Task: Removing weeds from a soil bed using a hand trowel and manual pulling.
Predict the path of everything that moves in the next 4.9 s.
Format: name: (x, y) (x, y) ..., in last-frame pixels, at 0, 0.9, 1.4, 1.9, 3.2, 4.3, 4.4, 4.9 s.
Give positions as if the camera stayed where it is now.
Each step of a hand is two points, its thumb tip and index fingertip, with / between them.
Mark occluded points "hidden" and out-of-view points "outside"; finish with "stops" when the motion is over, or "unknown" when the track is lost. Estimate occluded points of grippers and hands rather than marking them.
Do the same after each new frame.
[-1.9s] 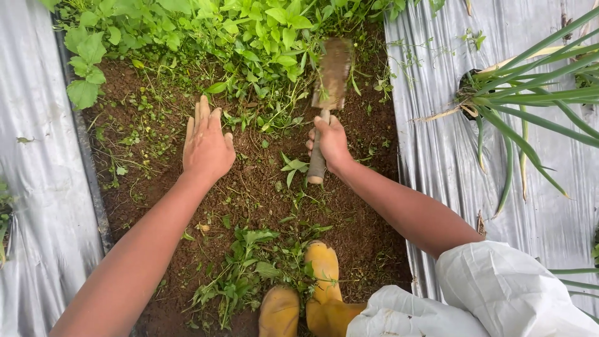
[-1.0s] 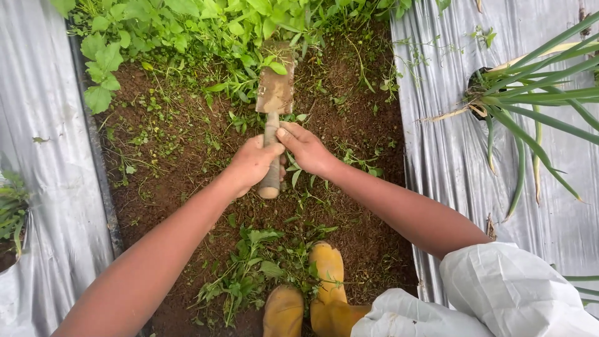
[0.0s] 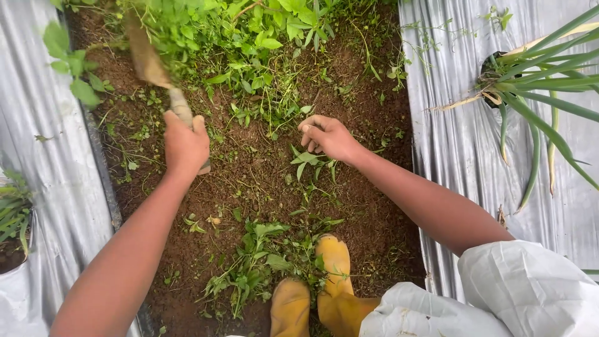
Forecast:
hand trowel with wooden handle: (163, 84) (138, 82) (123, 73) (172, 82) (116, 39) (210, 98) (199, 90) (214, 98)
bunch of leafy green weeds: hidden hidden hidden hidden hidden (191, 33) (191, 33) (177, 48)
left hand: (197, 123)/(182, 119) (187, 119)/(173, 116) (173, 112)/(149, 110) (202, 121)/(191, 123) (165, 72)/(142, 71) (236, 126)/(230, 132) (226, 118)/(223, 124) (240, 125)/(235, 130)

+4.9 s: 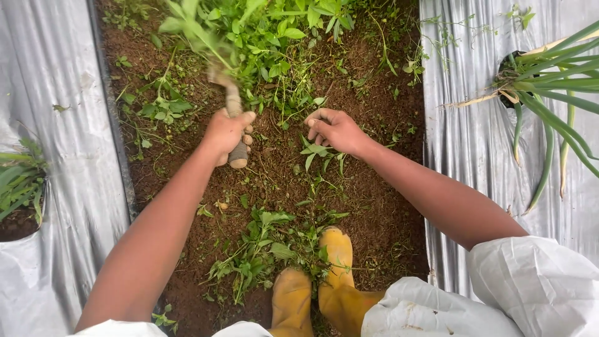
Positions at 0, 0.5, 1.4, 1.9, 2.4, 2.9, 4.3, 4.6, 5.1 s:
hand trowel with wooden handle: (226, 84) (219, 77) (306, 86) (380, 31) (324, 113) (315, 106) (346, 65) (349, 84) (330, 95)
bunch of leafy green weeds: (195, 30) (189, 22) (270, 44) outside (276, 52) (254, 44) (276, 106) stops
left hand: (252, 113)/(245, 118) (238, 111)/(232, 112) (287, 127)/(279, 125) (233, 36)/outside (315, 86)/(260, 15) (273, 37)/(220, 1) (237, 83)/(230, 69) (259, 105)/(251, 90) (255, 103)/(233, 81)
right hand: (313, 122)/(307, 125) (309, 125)/(304, 126) (315, 116)/(310, 112) (390, 88)/(399, 58) (341, 136)/(330, 126) (334, 134)/(325, 119) (349, 89)/(355, 79) (348, 109)/(355, 99) (328, 115)/(337, 107)

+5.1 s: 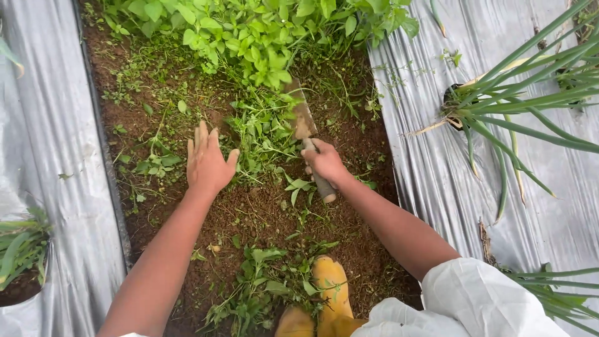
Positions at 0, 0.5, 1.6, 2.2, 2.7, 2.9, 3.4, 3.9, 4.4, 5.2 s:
hand trowel with wooden handle: (305, 134) (297, 130) (316, 124) (310, 122) (304, 130) (300, 134) (329, 114) (347, 106) (329, 113) (332, 92)
left hand: (236, 150)/(215, 133) (249, 161)/(238, 151) (257, 179)/(241, 166) (257, 176)/(240, 162) (250, 165)/(234, 149) (240, 160)/(222, 137) (248, 171)/(234, 148) stops
right hand: (305, 151)/(314, 143) (296, 152)/(301, 138) (311, 145)/(321, 132) (303, 145)/(314, 130) (306, 149)/(312, 138) (307, 153)/(310, 141) (323, 136)/(334, 127) (338, 127)/(349, 119) (327, 132)/(337, 123) (323, 113)/(335, 100)

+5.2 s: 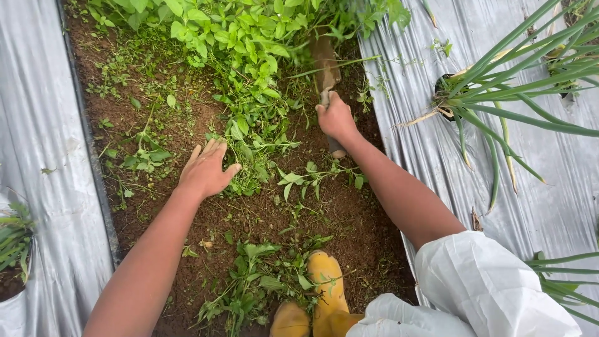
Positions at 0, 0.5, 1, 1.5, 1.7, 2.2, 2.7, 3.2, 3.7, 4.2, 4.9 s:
hand trowel with wooden handle: (327, 86) (334, 79) (330, 76) (341, 65) (338, 65) (331, 82) (339, 73) (354, 71) (348, 74) (338, 76) (325, 81)
right hand: (317, 107)/(330, 95) (321, 98)/(333, 91) (327, 89)/(337, 82) (321, 93)/(338, 74) (321, 91)/(340, 72) (319, 114)/(329, 93) (325, 103)/(341, 82) (337, 104)/(347, 86) (337, 96)/(349, 80) (330, 101)/(338, 88) (323, 104)/(326, 94)

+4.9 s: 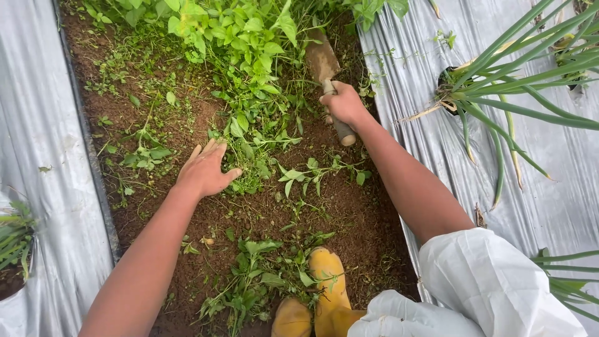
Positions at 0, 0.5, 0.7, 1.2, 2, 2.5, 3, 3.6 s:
hand trowel with wooden handle: (326, 77) (330, 66) (323, 73) (318, 90) (337, 80) (330, 79) (350, 31) (332, 70)
right hand: (324, 100)/(327, 89) (313, 93)/(329, 76) (319, 95)/(328, 84) (310, 111)/(314, 107) (326, 103)/(336, 93) (324, 102)/(327, 96) (335, 55)/(339, 53) (323, 91)/(326, 90)

